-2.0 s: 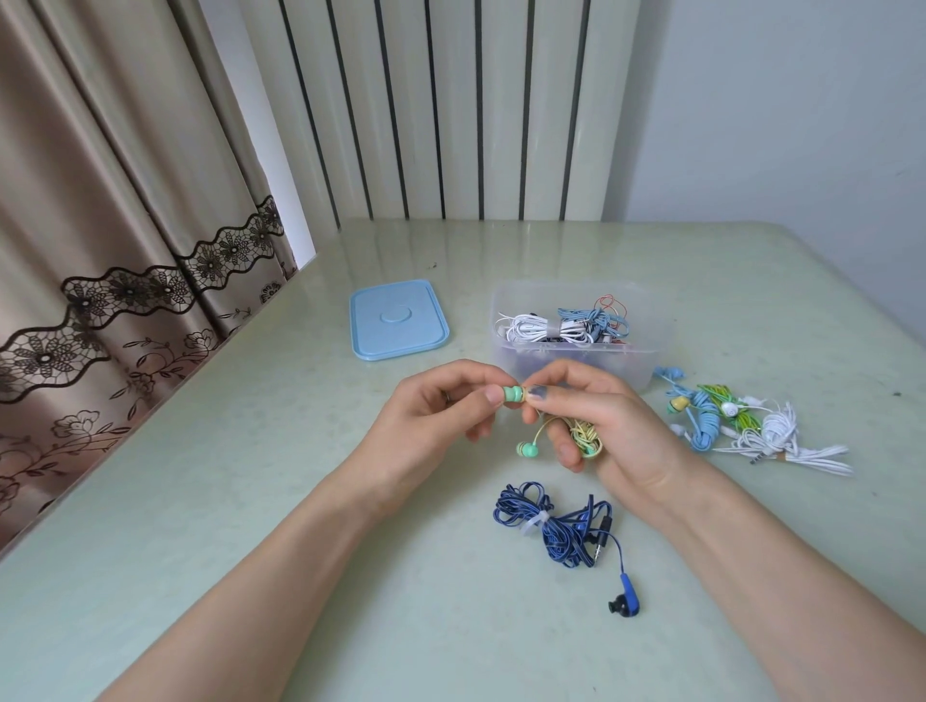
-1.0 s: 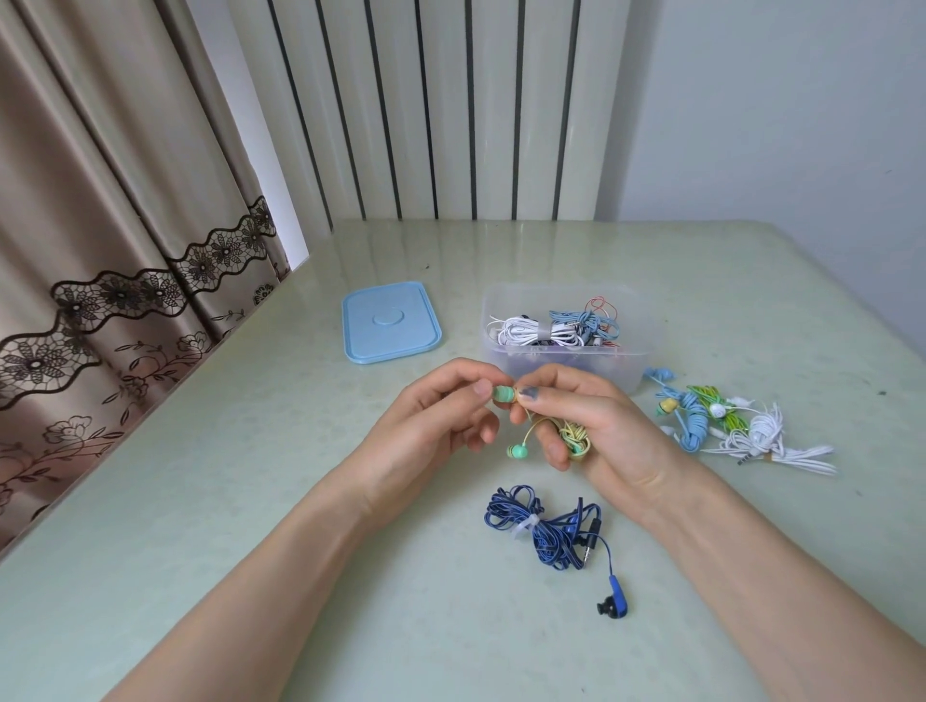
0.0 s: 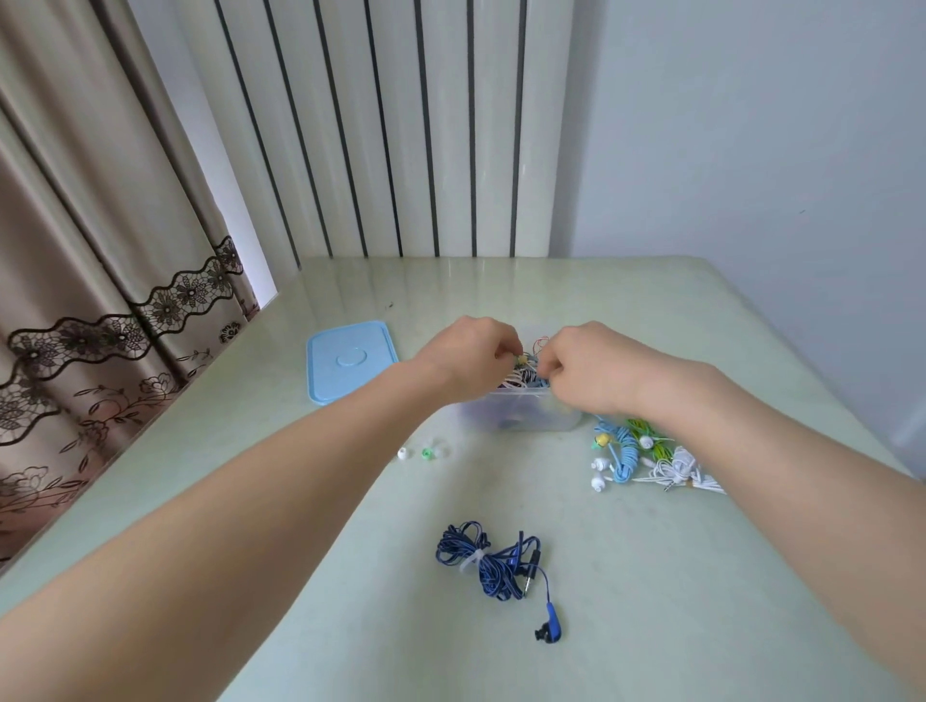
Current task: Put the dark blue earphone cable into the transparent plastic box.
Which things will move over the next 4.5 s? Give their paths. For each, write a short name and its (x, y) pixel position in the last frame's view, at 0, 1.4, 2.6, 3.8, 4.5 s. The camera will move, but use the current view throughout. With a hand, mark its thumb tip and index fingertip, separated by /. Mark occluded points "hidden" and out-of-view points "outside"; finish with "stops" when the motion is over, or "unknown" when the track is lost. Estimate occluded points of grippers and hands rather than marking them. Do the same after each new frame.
dark blue earphone cable: (492, 562) (476, 416) (461, 503) stops
black silicone ear tip: (386, 449) (386, 449) hidden hidden (421, 459)
left hand: (495, 352)/(516, 358) (462, 480)/(461, 468) (427, 450)/(433, 467) (393, 448)/(389, 453) (422, 465)/(417, 460)
right hand: (566, 372)/(545, 383) (484, 400)/(464, 394) (454, 465)/(439, 423) (439, 452)/(438, 446) (441, 451)/(433, 445)

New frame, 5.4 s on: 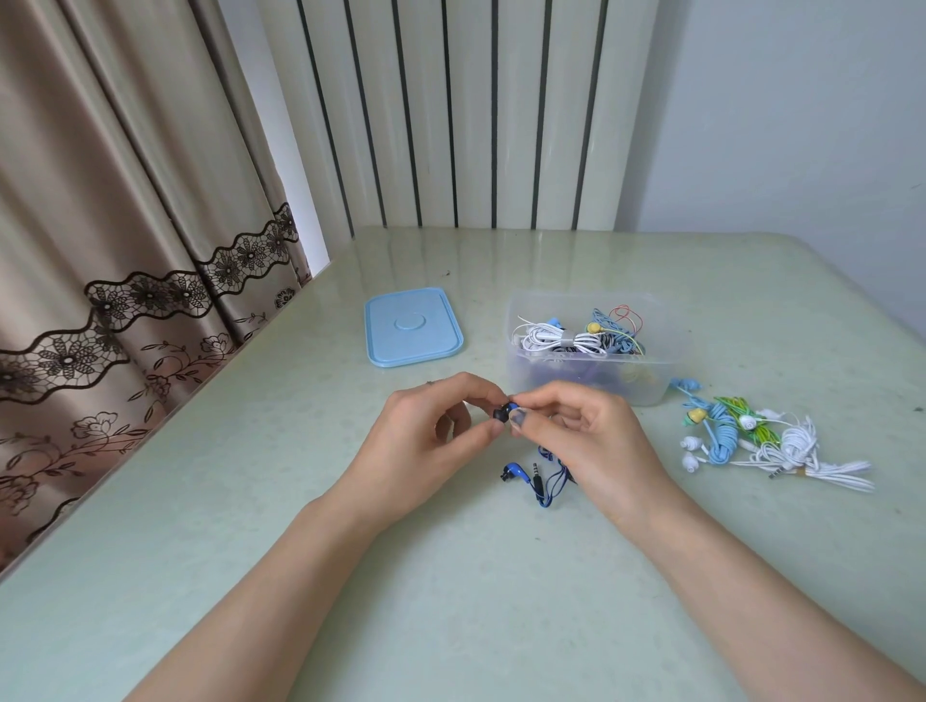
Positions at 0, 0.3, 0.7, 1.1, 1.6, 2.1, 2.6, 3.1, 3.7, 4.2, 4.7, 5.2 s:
dark blue earphone cable: (546, 476) (550, 474) (554, 473) (553, 472) (551, 474) (544, 476) (536, 462) (506, 463) (502, 463) (536, 454) (534, 458) (542, 459)
black silicone ear tip: (501, 414) (502, 413) (505, 416) (508, 414) (522, 405) hidden hidden hidden hidden hidden hidden hidden
black silicone ear tip: hidden hidden hidden hidden (448, 403) (448, 403) (448, 404) (449, 404) (466, 404) (482, 405) (495, 418) (501, 413)
left hand: (494, 424)/(503, 413) (501, 421)/(505, 415) (502, 426)/(503, 416) (502, 423)/(502, 417) (504, 476)/(504, 462) (513, 469)/(516, 461) (489, 426)/(484, 415) (442, 406)/(452, 394) (445, 403)/(449, 405) (471, 410)/(472, 408) (493, 429)/(489, 418) (497, 423)/(503, 415)
right hand: (515, 416)/(507, 410) (519, 414)/(519, 413) (519, 414)/(518, 416) (522, 408)/(515, 414) (531, 410)/(518, 398) (527, 424)/(520, 411) (517, 426)/(509, 413) (492, 472)/(475, 457) (493, 468)/(477, 467) (513, 411)/(505, 403) (512, 416)/(513, 412) (519, 410)/(517, 416)

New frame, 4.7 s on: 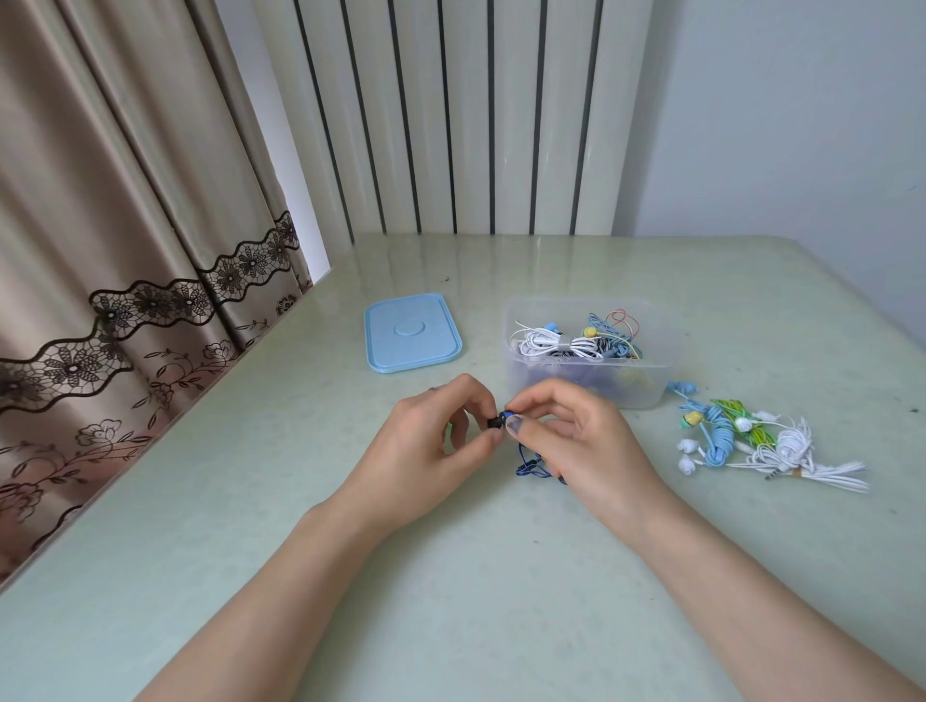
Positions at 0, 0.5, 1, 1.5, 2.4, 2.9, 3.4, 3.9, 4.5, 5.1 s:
dark blue earphone cable: (532, 462) (540, 463) (545, 464) (546, 465) (543, 467) (542, 466) (543, 463) (541, 464) (557, 464) (573, 291)
left hand: (492, 433)/(487, 422) (496, 428)/(501, 419) (503, 427)/(499, 419) (503, 429)/(499, 419) (499, 426)/(498, 423) (496, 417)/(498, 421) (496, 417)/(498, 425) (495, 422)/(498, 427) (493, 455)/(512, 446) (546, 294)/(541, 288)
right hand: (510, 420)/(511, 416) (517, 414)/(515, 420) (520, 416)/(510, 420) (521, 413)/(508, 420) (521, 417)/(508, 425) (521, 415)/(508, 424) (521, 416)/(515, 425) (527, 413)/(513, 429) (560, 497)/(528, 428) (566, 270)/(578, 258)

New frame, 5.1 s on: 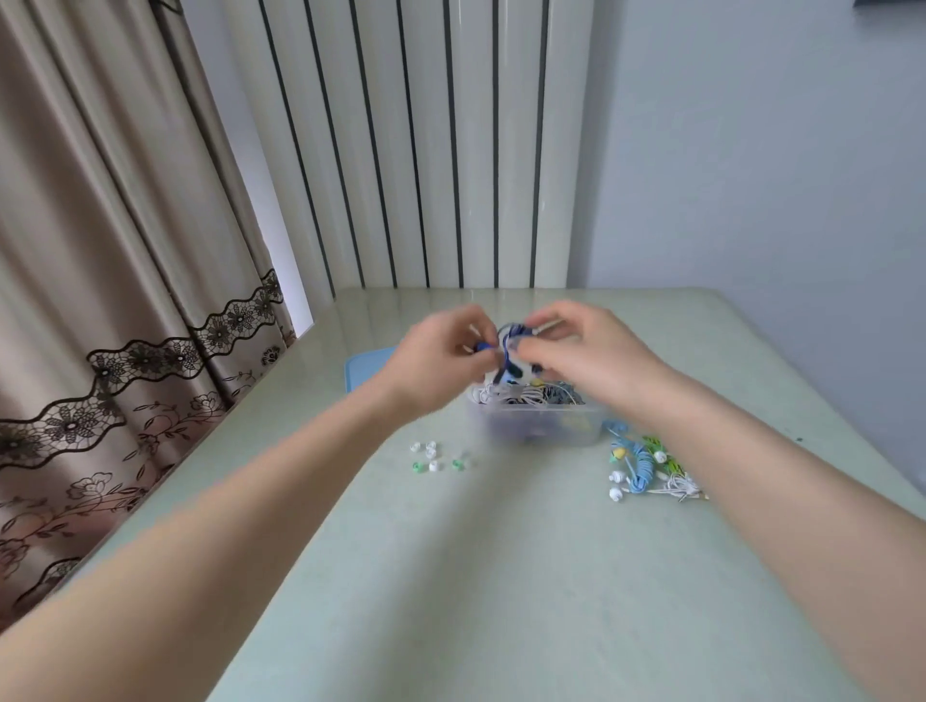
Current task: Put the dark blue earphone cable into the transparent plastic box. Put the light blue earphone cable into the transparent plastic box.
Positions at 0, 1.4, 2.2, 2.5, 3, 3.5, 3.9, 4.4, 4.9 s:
light blue earphone cable: (641, 465) (629, 460) (581, 470) (543, 447) (483, 473) (505, 510) (526, 508) stops
lime green earphones with yellow buds: (663, 457) hidden (606, 547) (629, 530) stops
left hand: (494, 356)/(489, 351) (560, 473)/(555, 442) (550, 433)/(550, 454) (522, 418)/(529, 437) (479, 410)/(452, 431) (470, 422)/(461, 448) (446, 466)/(452, 457) (452, 460)/(454, 461) (447, 461)/(445, 460)
right hand: (503, 341)/(516, 328) (637, 457)/(643, 447) (581, 408)/(578, 436) (576, 436)/(589, 479) (480, 434)/(463, 419) (471, 462)/(463, 452) (485, 450)/(477, 445) stops

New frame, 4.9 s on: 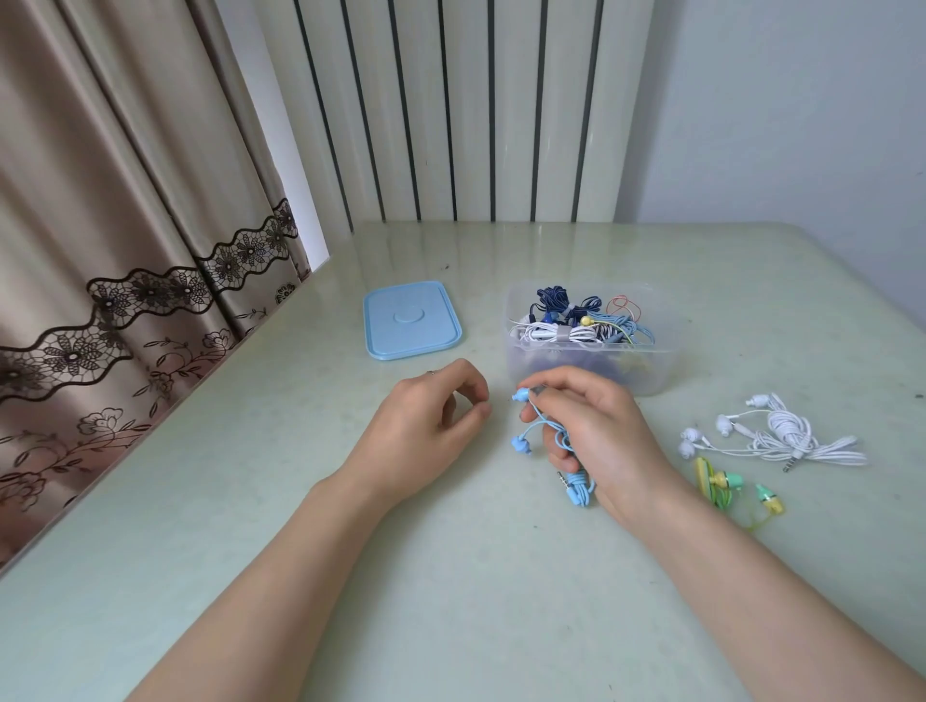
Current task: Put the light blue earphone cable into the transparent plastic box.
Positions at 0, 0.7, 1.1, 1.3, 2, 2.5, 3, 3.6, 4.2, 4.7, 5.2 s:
light blue earphone cable: (574, 468) (577, 468) (576, 464) (576, 463) (574, 465) (575, 465) (582, 463) (574, 468) (564, 450) (581, 477) (583, 474)
left hand: (482, 407)/(481, 405) (483, 415)/(480, 422) (506, 408)/(506, 402) (499, 404)/(503, 404) (509, 407)/(510, 400) (504, 400)/(511, 397) (513, 398)/(516, 393) (459, 418)/(469, 408) (485, 401)/(493, 389) (490, 390)/(490, 391) (516, 398)/(505, 393)
right hand: (535, 397)/(519, 396) (537, 391)/(529, 390) (545, 385)/(534, 384) (545, 385)/(534, 384) (530, 396)/(520, 385) (529, 391)/(528, 381) (533, 391)/(532, 393) (540, 401)/(529, 388) (520, 436)/(530, 439) (536, 395)/(536, 408) (535, 389)/(533, 404)

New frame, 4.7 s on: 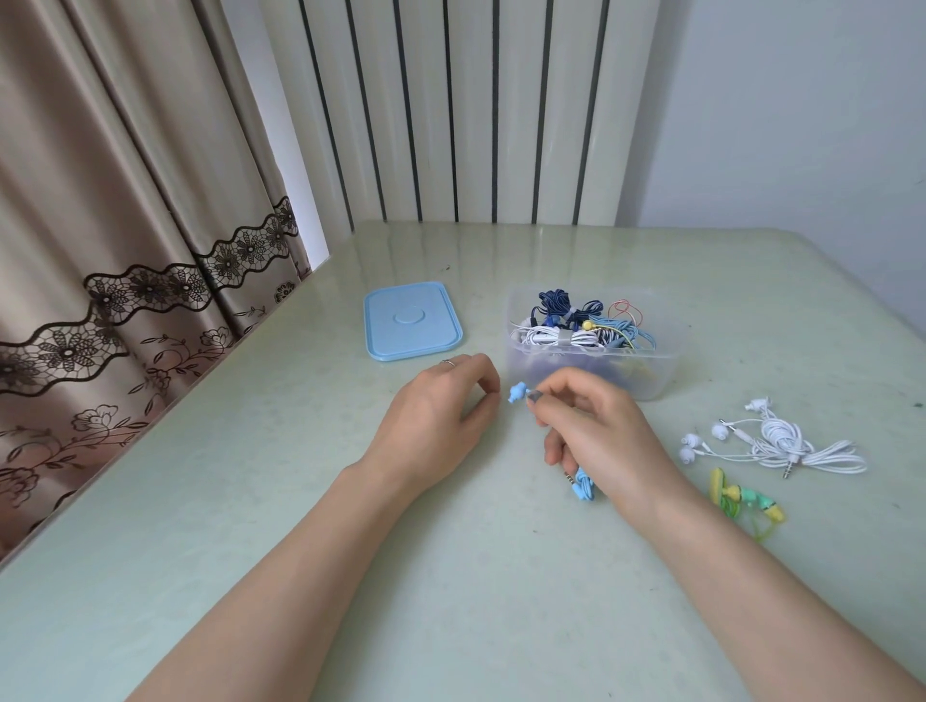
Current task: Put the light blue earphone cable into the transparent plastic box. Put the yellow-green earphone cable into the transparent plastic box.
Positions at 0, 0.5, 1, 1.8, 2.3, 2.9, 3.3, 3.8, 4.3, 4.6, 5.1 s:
light blue earphone cable: (582, 482) (583, 479) (583, 483) (586, 474) (594, 464) (585, 433) (576, 278) (599, 331) (607, 324) stops
lime green earphones with yellow buds: (732, 504) (732, 504) (732, 504) (732, 504) (732, 504) (732, 504) (732, 504) (732, 504) (732, 504) (772, 561) (664, 555)
left hand: (490, 393)/(490, 394) (517, 401)/(506, 396) (516, 409)/(507, 402) (514, 403)/(518, 399) (523, 401)/(525, 395) (508, 376)/(519, 374) (559, 298)/(554, 290) (551, 308)/(563, 310) (544, 297)/(551, 292) (477, 350)/(491, 354) (405, 424)/(423, 409)
right hand: (537, 399)/(537, 412) (536, 393)/(534, 408) (532, 396)/(527, 393) (535, 397)/(532, 393) (539, 399)/(534, 392) (545, 359)/(545, 372) (579, 261)/(587, 300) (587, 271)/(573, 315) (635, 292)/(626, 294) (688, 474)/(712, 467) (630, 479)/(600, 451)

